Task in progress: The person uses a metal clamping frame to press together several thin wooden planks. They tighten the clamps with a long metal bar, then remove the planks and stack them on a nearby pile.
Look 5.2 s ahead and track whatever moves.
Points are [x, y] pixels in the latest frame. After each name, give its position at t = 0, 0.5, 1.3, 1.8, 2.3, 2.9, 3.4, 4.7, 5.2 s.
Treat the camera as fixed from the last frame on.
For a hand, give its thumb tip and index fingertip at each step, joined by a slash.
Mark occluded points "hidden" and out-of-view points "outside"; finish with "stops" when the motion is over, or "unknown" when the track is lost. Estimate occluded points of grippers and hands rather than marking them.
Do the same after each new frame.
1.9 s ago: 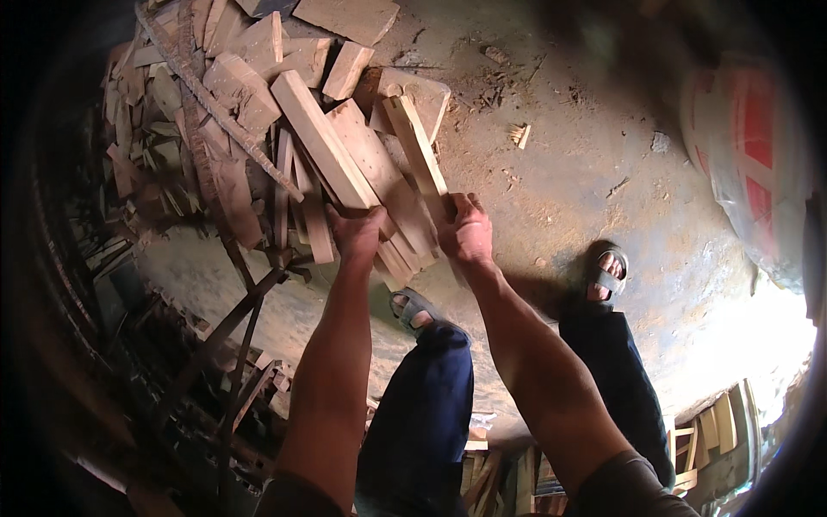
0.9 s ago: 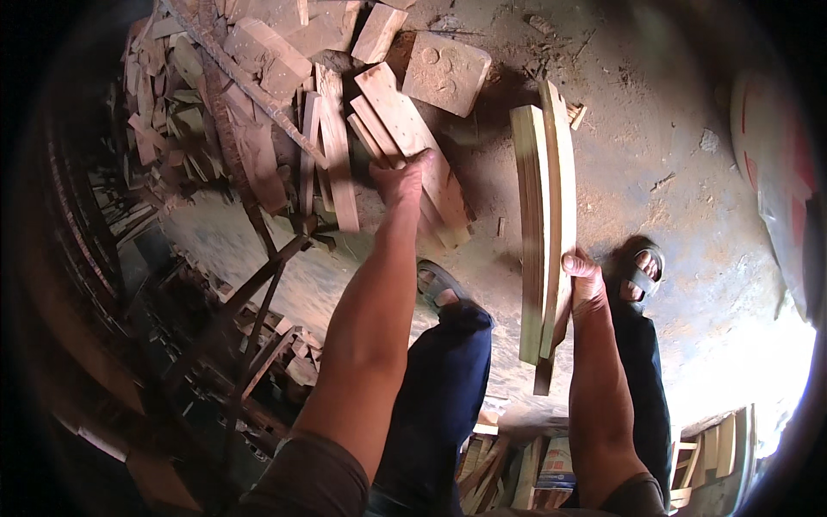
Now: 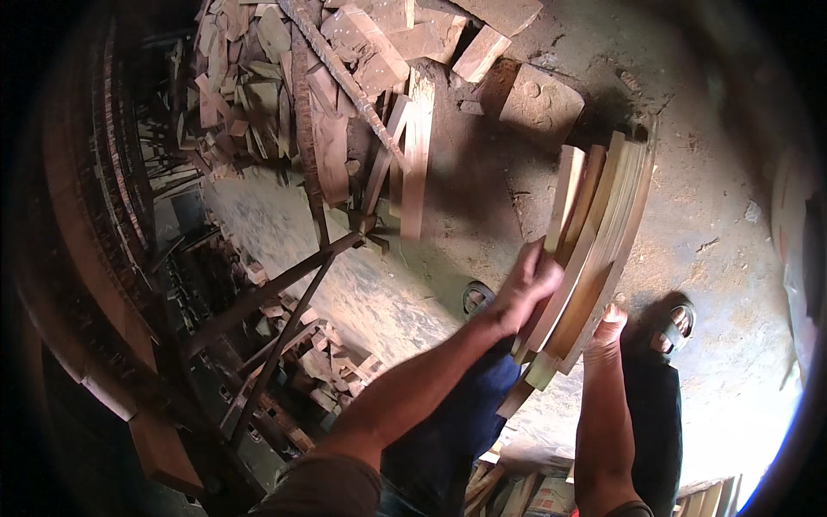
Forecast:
bundle of wooden planks: [584, 256] [601, 269] [596, 288] [600, 289] [591, 277] [595, 279] [577, 332] outside outside
small bunch of wooden strips: [404, 153] [404, 153] [474, 201] [494, 186] [519, 195] [499, 212] hidden hidden hidden
left hand: [556, 269]/[555, 241] [419, 181]/[372, 162] [480, 241]/[475, 237] [506, 207]/[462, 187] [531, 216]/[519, 210] [509, 232]/[495, 236] [549, 385]/[553, 371] outside outside
right hand: [610, 313]/[589, 276] [628, 329]/[606, 290] [629, 341]/[602, 315] [616, 353]/[603, 324] [597, 344]/[589, 319] [603, 345]/[601, 335] [611, 389]/[581, 385] outside outside

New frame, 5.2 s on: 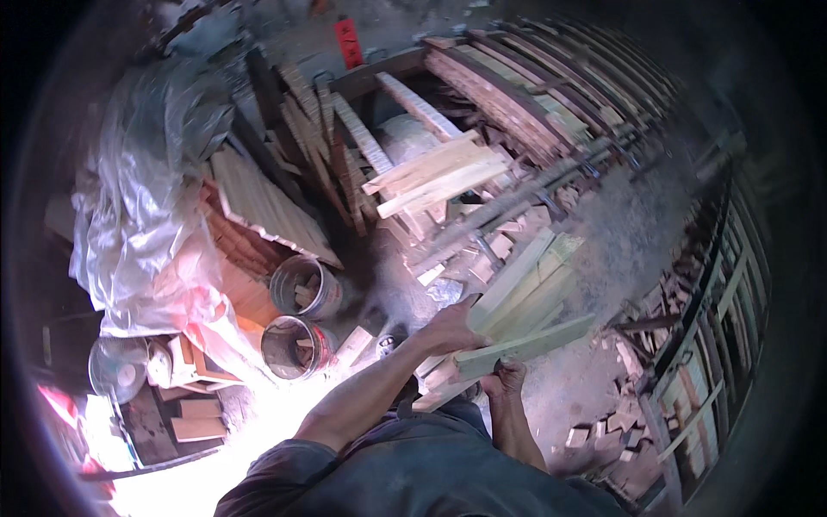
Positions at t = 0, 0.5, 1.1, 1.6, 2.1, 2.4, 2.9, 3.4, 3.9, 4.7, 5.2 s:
bundle of wooden planks: [514, 317] [443, 262] [439, 208] [460, 208] [460, 216] [459, 206] [465, 210] [465, 210] [465, 210] [463, 202] [463, 192]
narrow pale wooden strip: hidden hidden [412, 145] [423, 150] [415, 142] [407, 139] [403, 134] [394, 118] [393, 126] [392, 123] [388, 116]
wide knotty wooden plank: hidden hidden hidden hidden [432, 148] [423, 139] [418, 131] [395, 131] stops
notched wooden plank: [527, 345] [440, 275] [444, 193] [463, 175] [465, 175] [475, 153] [426, 129] [408, 140] stops
left hand: [488, 345]/[480, 300] [387, 257]/[381, 235] [401, 176]/[410, 162] [423, 161]/[428, 155] [408, 155]/[419, 150] [402, 147]/[416, 149] [393, 149]/[400, 139] [381, 134]/[385, 124] [379, 135]/[388, 132] [374, 131]/[379, 129] [376, 124]/[381, 129]
right hand: [505, 364]/[499, 344] [417, 288]/[415, 270] [416, 197]/[415, 188] [443, 177]/[451, 178] [446, 194]/[458, 191] [444, 179]/[461, 175] [402, 149]/[412, 147] [383, 160]/[391, 163] [377, 160]/[397, 156] [398, 161]/[400, 156] [397, 154]/[406, 149]

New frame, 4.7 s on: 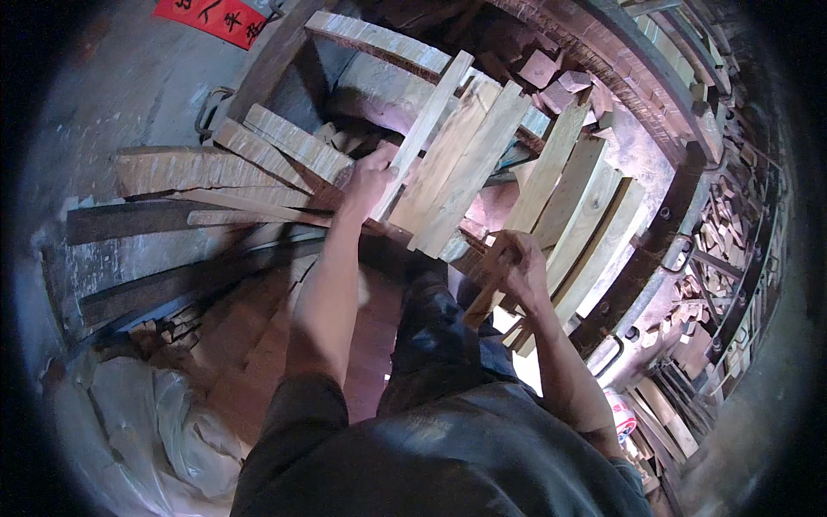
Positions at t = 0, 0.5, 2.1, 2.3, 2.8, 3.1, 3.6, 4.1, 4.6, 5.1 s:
narrow pale wooden strip: [423, 133] [413, 134] [432, 97] [429, 102] [425, 135] [429, 130] [413, 109] stops
wide knotty wooden plank: [446, 155] [446, 155] [446, 155] [446, 155] [446, 155] [443, 155] [420, 137] [436, 121] stops
notched wooden plank: [470, 169] [470, 169] [470, 169] [470, 169] [470, 169] [470, 169] [470, 169] [474, 148] [441, 133] [449, 162]
left hand: [402, 172]/[396, 147] [403, 163]/[414, 163] [429, 48]/[450, 55] [437, 72]/[449, 77] [410, 176]/[407, 150] [433, 166]/[424, 136] [404, 145]/[401, 119] [473, 184]/[462, 148] [425, 166]/[433, 135] [456, 143]/[457, 154]
right hand: [504, 257]/[504, 245] [515, 270]/[521, 245] [556, 264]/[568, 237] [556, 264]/[570, 237] [555, 266]/[567, 238] [548, 261]/[563, 237] [538, 268]/[554, 235] stops

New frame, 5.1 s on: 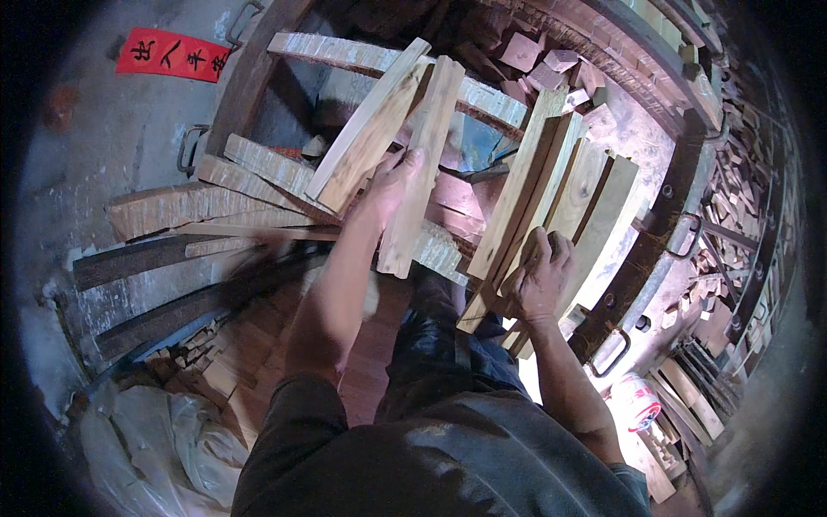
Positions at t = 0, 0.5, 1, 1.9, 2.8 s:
wide knotty wooden plank: [376, 136] [376, 136] [376, 136] [387, 120] [381, 113]
notched wooden plank: [421, 168] [424, 161] [417, 170] [415, 118] [420, 132]
flat pale wooden plank: [516, 185] [516, 185] [516, 185] [516, 185] [465, 165]
left hand: [422, 148]/[429, 158] [413, 160]/[431, 144] [395, 145]/[426, 142] [414, 145]/[379, 109] [389, 141]/[360, 117]
right hand: [528, 268]/[542, 230] [528, 267]/[542, 229] [530, 269]/[542, 230] [529, 267]/[542, 230] [451, 221]/[471, 188]

